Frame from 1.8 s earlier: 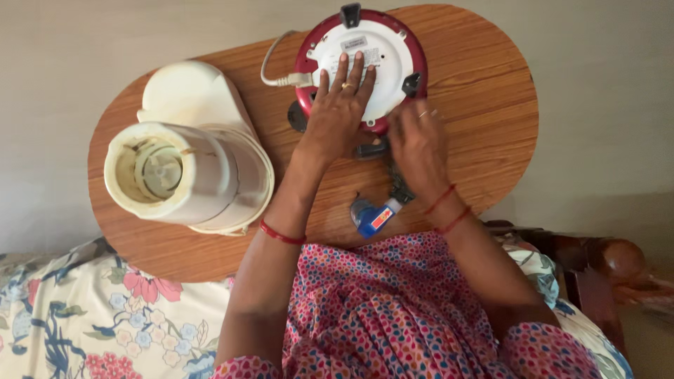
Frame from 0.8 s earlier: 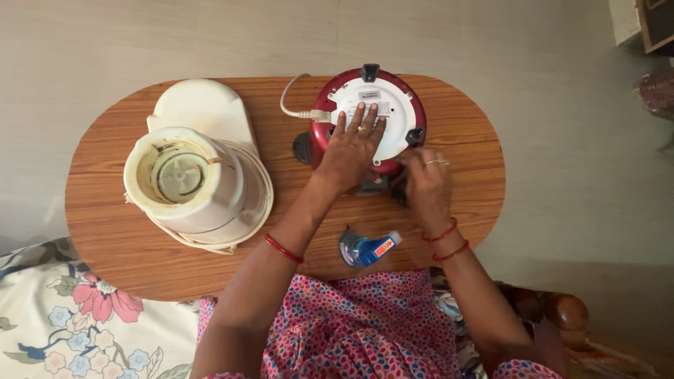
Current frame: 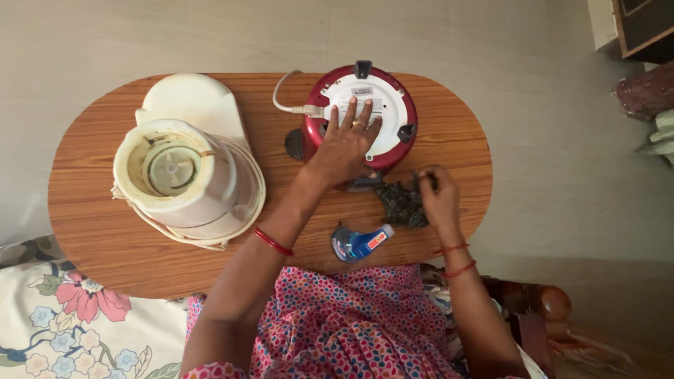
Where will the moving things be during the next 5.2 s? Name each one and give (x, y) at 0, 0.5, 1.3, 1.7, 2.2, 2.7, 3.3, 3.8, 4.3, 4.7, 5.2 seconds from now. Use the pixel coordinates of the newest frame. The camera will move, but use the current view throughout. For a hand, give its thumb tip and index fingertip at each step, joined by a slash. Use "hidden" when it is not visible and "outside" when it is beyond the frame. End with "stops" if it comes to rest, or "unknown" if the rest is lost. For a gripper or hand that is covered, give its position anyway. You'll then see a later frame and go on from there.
dark patterned cloth: (402, 201) (383, 188) (383, 185) (383, 182) (381, 183) (379, 182) (378, 183) (377, 182) (378, 192) (390, 189) (390, 189)
blue spray bottle: (357, 243) (357, 243) (357, 243) (357, 243) (357, 243) (357, 243) (357, 243) (357, 243) (357, 243) (360, 243) (395, 222)
left hand: (369, 176)/(378, 117) (352, 180)/(398, 147) (367, 163)/(397, 148) (378, 160)/(396, 151) (385, 153)/(405, 143) (386, 157)/(404, 148) (367, 170)/(387, 155) (365, 176)/(387, 156) (365, 179)/(361, 161) (359, 170)/(353, 165) (357, 182)/(356, 170)
right hand: (424, 175)/(422, 173) (417, 159)/(417, 155) (415, 138)/(414, 131) (418, 134)/(417, 127) (420, 136)/(418, 128) (422, 136)/(420, 127) (424, 136)/(422, 128) (425, 137)/(422, 129) (425, 171)/(431, 155) (342, 253)/(388, 212) (400, 196)/(394, 186)

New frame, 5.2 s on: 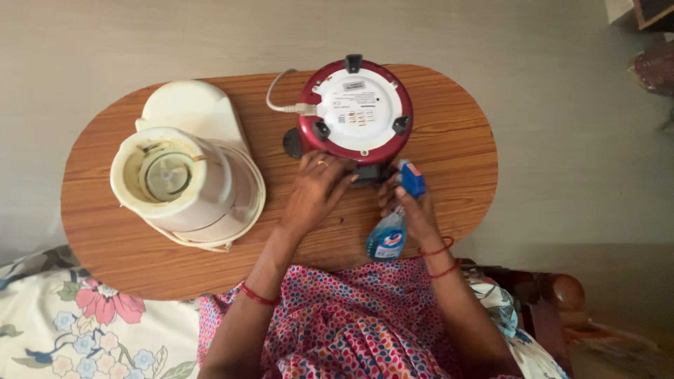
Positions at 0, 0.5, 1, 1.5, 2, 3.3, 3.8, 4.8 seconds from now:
blue spray bottle: (396, 216) (400, 208) (413, 205) (463, 161) (477, 137) stops
left hand: (353, 178)/(351, 166) (352, 174)/(351, 156) (378, 175)/(385, 147) (373, 167)/(376, 153) (365, 169)/(371, 156) (391, 162)/(398, 148) (380, 167)/(387, 151) (377, 167)/(376, 156)
right hand: (398, 189)/(392, 179) (389, 180)/(388, 175) (415, 179)/(412, 171) (483, 131)/(486, 130) (490, 112)/(501, 112) (411, 188)/(413, 179) (424, 173)/(425, 165) (397, 156)/(398, 152)

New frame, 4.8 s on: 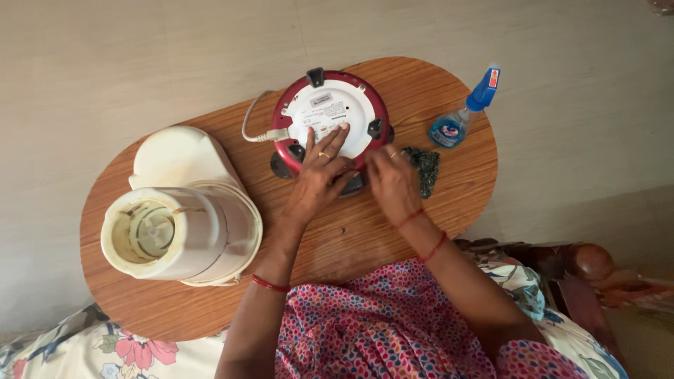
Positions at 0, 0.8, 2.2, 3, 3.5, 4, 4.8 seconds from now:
left hand: (353, 176)/(350, 166) (355, 178)/(345, 161) (346, 170)/(346, 163) (345, 173)/(344, 166) (351, 167)/(340, 165) (370, 186)/(355, 190) (353, 165)/(357, 158)
right hand: (369, 162)/(370, 158) (369, 164)/(370, 162) (373, 182)/(369, 172) (378, 187)/(372, 173) (400, 162)/(406, 161) (392, 156)/(388, 164) (377, 165)/(371, 154)

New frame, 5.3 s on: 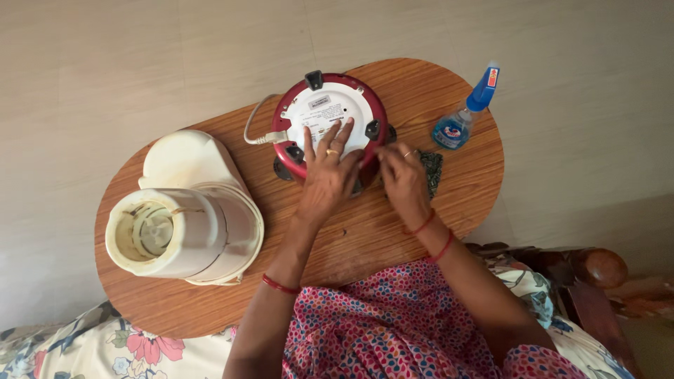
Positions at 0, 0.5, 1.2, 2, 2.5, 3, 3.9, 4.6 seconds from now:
dark patterned cloth: (430, 172) (430, 172) (430, 172) (430, 172) (430, 172) (430, 172) (430, 172) (427, 203)
left hand: (358, 165)/(361, 153) (356, 165)/(360, 155) (356, 168)/(365, 157) (356, 170)/(358, 162) (351, 170)/(355, 163) (355, 171)/(355, 163) (360, 177)/(370, 164) (413, 200)/(403, 170)
right hand: (383, 158)/(376, 149) (387, 161)/(380, 151) (387, 156)/(382, 146) (387, 154)/(382, 144) (382, 168)/(377, 158) (387, 175)/(383, 163) (391, 179)/(386, 166) (441, 174)/(443, 170)

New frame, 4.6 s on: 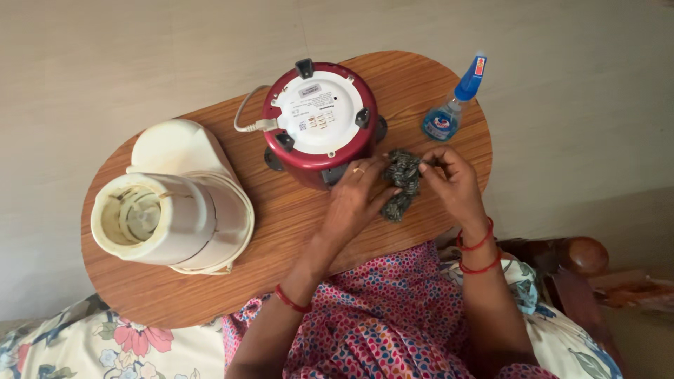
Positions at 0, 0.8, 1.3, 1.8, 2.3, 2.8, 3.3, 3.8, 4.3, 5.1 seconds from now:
red rice cooker with white base: (320, 123) (320, 123) (320, 123) (320, 123) (320, 123) (320, 123) (320, 123) (322, 121) (318, 122) (313, 138)
dark patterned cloth: (401, 182) (406, 201) (392, 182) (365, 168) (391, 176) (386, 175) (394, 187) (390, 183) (392, 189) (396, 152)
left hand: (394, 190)/(385, 160) (387, 202)/(385, 189) (337, 159)/(332, 125) (342, 184)/(336, 121) (345, 177)/(337, 117) (346, 181)/(340, 120) (344, 182)/(336, 122) (304, 141)/(266, 100) (274, 97)/(260, 84) (251, 77)/(247, 83)
right hand: (422, 166)/(424, 163) (428, 184)/(438, 148) (395, 135)/(400, 135) (369, 147)/(357, 131) (361, 154)/(353, 141) (365, 155)/(363, 143) (364, 172)/(363, 165) (382, 108)/(382, 99) (380, 95)/(378, 92) (350, 109)/(348, 97)

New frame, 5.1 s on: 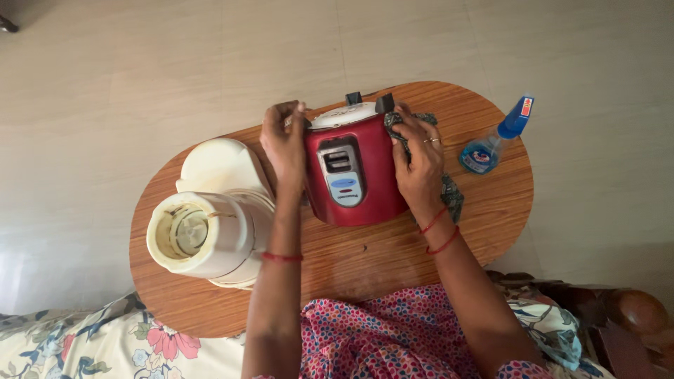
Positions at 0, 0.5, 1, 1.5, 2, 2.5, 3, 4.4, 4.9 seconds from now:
red rice cooker with white base: (355, 164) (362, 153) (364, 148) (361, 150) (363, 152) (360, 150) (366, 151) (360, 153) (365, 161)
dark patterned cloth: (442, 187) (433, 176) (425, 174) (394, 200) (392, 203) (395, 199) (402, 194) (412, 212) (411, 198)
left hand: (301, 105)/(295, 108) (338, 119)/(348, 110) (338, 117)/(345, 108) (339, 119)/(344, 107) (342, 118)/(348, 108) (343, 115)/(344, 108) (342, 118)/(348, 111) (312, 122)/(327, 108) (323, 149)/(335, 127)
right hand: (397, 140)/(395, 129) (376, 153)/(370, 143) (368, 146)/(364, 134) (374, 149)/(369, 138) (377, 134)/(375, 123) (402, 125)/(402, 112) (412, 119)/(410, 110) (432, 197)/(431, 195) (407, 147)/(410, 142)

